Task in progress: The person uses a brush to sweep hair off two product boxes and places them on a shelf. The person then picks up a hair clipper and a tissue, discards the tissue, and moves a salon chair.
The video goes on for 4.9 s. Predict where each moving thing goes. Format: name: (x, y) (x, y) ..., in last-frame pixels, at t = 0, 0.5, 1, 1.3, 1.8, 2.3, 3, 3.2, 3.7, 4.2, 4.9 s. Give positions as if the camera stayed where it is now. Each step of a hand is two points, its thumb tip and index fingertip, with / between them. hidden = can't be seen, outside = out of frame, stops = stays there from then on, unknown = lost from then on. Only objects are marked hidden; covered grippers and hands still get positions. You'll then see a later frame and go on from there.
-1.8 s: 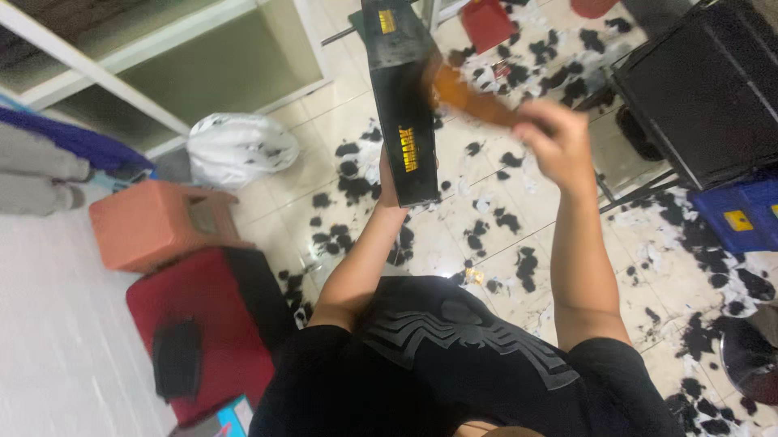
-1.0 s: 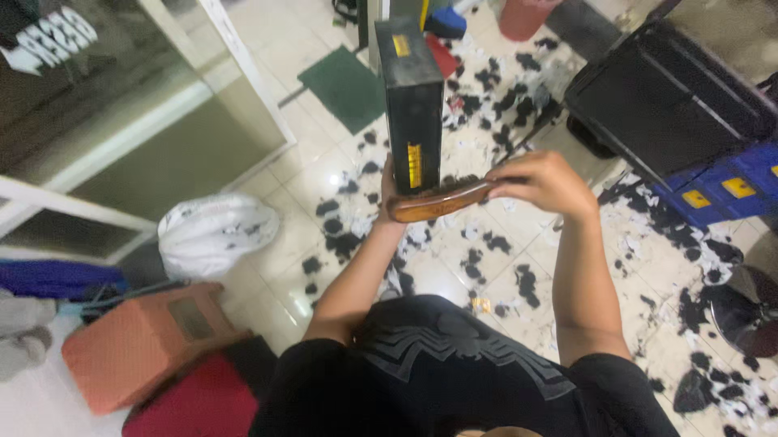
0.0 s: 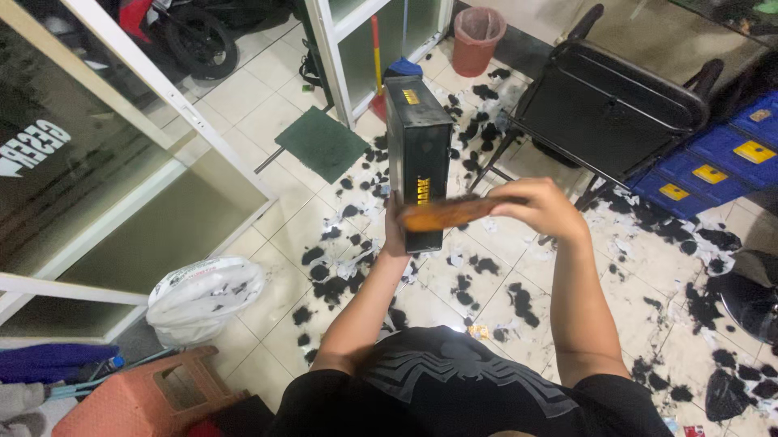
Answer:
wooden hand brush: (459, 211) (538, 127) (536, 132) (586, 116) (541, 100) (442, 137) (390, 148) (417, 133) (463, 125) (480, 171) (598, 157)
black WMARK hair clipper box: (418, 160) (453, 182) (446, 192) (477, 140) (435, 135) (405, 133) (380, 145) (380, 152) (399, 163) (481, 167) (511, 176)
left hand: (393, 190)/(420, 180) (443, 214)/(479, 214) (427, 202)/(472, 210) (370, 193)/(406, 177) (386, 196)/(385, 175) (362, 191)/(357, 169) (339, 197)/(340, 182) (339, 202)/(339, 187) (360, 205)/(359, 191) (432, 206)/(427, 192) (471, 217)/(461, 202)
right hand: (501, 196)/(497, 185) (528, 173)/(520, 150) (512, 191)/(506, 166) (536, 166)/(539, 152) (543, 138)/(528, 140) (470, 154)/(479, 145) (416, 165)/(421, 156) (435, 160)/(447, 152) (464, 160)/(472, 156) (511, 185)/(520, 179) (615, 188)/(624, 187)

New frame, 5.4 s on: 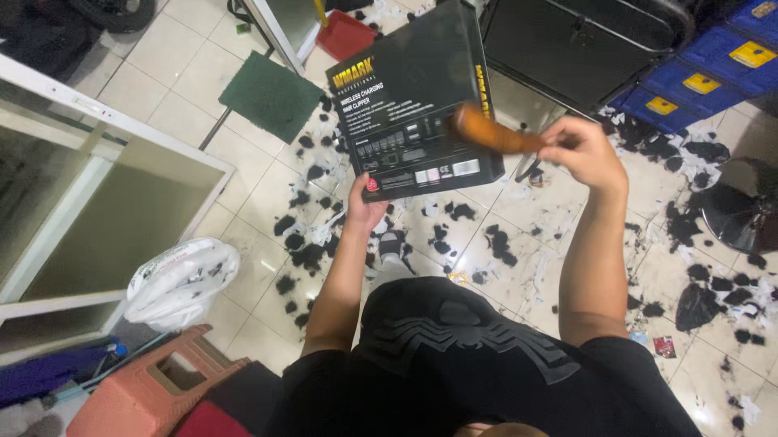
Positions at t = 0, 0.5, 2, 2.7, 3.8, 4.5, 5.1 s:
wooden hand brush: (501, 136) (449, 91) outside outside outside outside outside
black WMARK hair clipper box: (417, 109) (406, 74) outside outside outside outside outside
left hand: (366, 176)/(384, 168) (340, 117)/(355, 118) outside outside outside outside outside
right hand: (540, 151)/(546, 141) (483, 57)/(490, 48) outside outside outside outside outside

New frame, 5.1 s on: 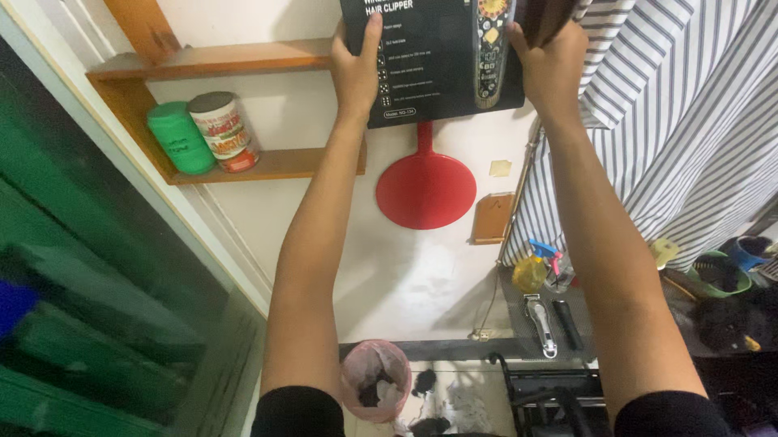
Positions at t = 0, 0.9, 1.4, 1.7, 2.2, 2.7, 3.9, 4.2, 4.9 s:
wooden hand brush: (554, 18) (468, 62) (433, 81) (470, 137) (519, 214) outside hidden hidden hidden
black WMARK hair clipper box: (440, 51) (445, 62) (447, 70) (438, 77) (424, 87) hidden hidden hidden hidden
left hand: (378, 19)/(371, 15) (388, 16)/(367, 35) (443, 106)/(428, 76) (442, 104)/(423, 90) (467, 251)/(448, 259) outside unknown
right hand: (514, 30)/(527, 35) (521, 38)/(524, 28) (479, 89)/(476, 65) unknown

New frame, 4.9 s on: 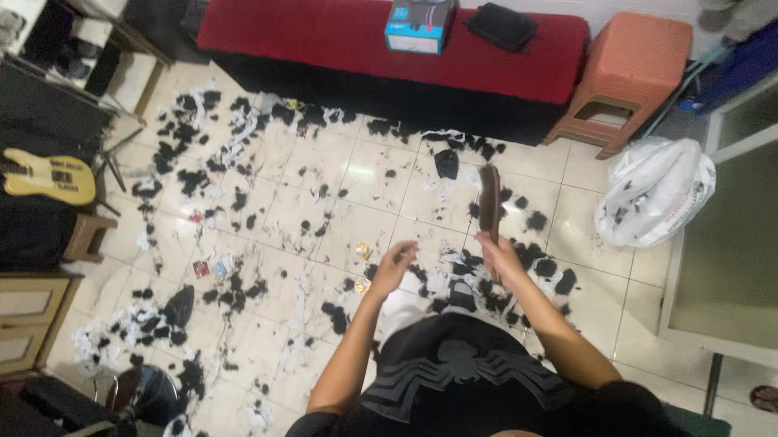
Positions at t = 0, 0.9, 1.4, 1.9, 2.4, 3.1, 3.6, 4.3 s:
wooden hand brush: (490, 212) (449, 59) (465, 31) (460, 11) (450, 22) outside outside outside
gray and blue hair dryer box: (418, 24) (418, 24) (418, 24) (418, 24) (415, 43) (414, 20) outside outside
left hand: (413, 255)/(416, 244) (354, 90)/(359, 88) (384, 59)/(388, 66) (395, 17)/(384, 19) (391, 40)/(385, 54) (386, 15)/(385, 21) outside outside
right hand: (480, 238)/(477, 238) (439, 79)/(439, 89) (448, 43)/(450, 53) (446, 15)/(450, 27) (438, 30)/(441, 40) (442, 2)/(442, 11) outside outside

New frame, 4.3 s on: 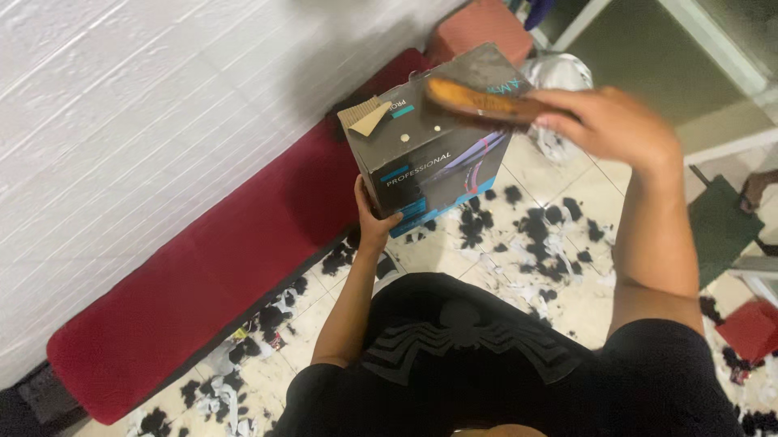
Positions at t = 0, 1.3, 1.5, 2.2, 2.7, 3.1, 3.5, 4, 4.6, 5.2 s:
wooden hand brush: (492, 106) (625, 107) (628, 74) (629, 59) (581, 72) (504, 160) (508, 165) (542, 131) (511, 71) (474, 114)
gray and blue hair dryer box: (434, 143) (507, 169) (509, 162) (498, 144) (499, 133) (482, 131) (486, 139) (467, 127) (470, 119) (461, 124)
left hand: (403, 216)/(364, 174) (434, 222)/(411, 156) (433, 217)/(409, 152) (432, 204)/(405, 145) (433, 194)/(410, 138) (428, 177)/(424, 151) (437, 181)/(431, 158) (417, 170)/(437, 169) (421, 168)/(437, 163) (411, 175)/(426, 170)
right hand: (545, 116)/(538, 88) (676, 145)/(671, 109) (666, 116)/(668, 86) (664, 102)/(667, 71) (636, 93)/(643, 58) (548, 160)/(540, 132) (551, 164)/(550, 136) (584, 140)/(593, 117) (532, 108)/(549, 86) (515, 119)/(527, 98)

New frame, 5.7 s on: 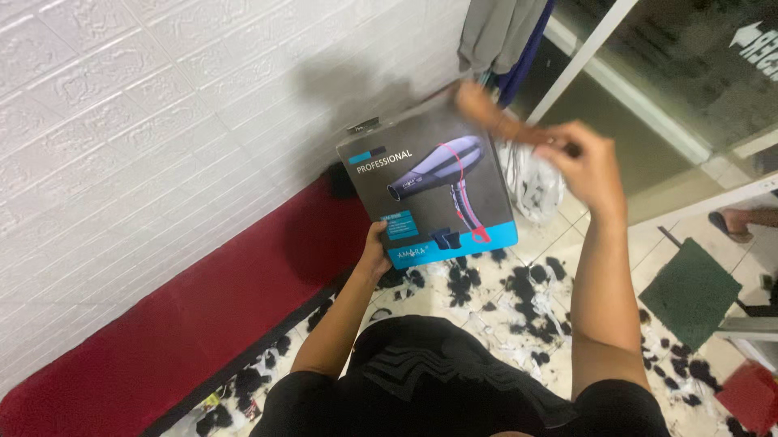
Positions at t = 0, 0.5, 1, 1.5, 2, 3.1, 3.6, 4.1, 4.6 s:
wooden hand brush: (504, 124) (516, 127) (500, 157) (496, 183) (518, 133) (493, 199) (507, 190) (497, 174) (521, 154)
gray and blue hair dryer box: (429, 180) (426, 179) (431, 226) (439, 231) (444, 233) (436, 228) (433, 217) (433, 223) (452, 199)
left hand: (383, 224)/(402, 221) (376, 224)/(400, 220) (373, 231)/(409, 231) (384, 237)/(420, 238) (388, 244)/(424, 246) (379, 242)/(414, 242) (378, 239)/(411, 238) (377, 247)/(409, 244) (387, 232)/(418, 231)
right hand: (530, 157)/(543, 141) (551, 164)/(561, 147) (538, 184)/(541, 170) (539, 199)/(542, 184) (552, 176)/(558, 163) (534, 205)/(534, 193) (535, 208)/(537, 194) (537, 198)/(539, 188) (550, 184)/(557, 171)

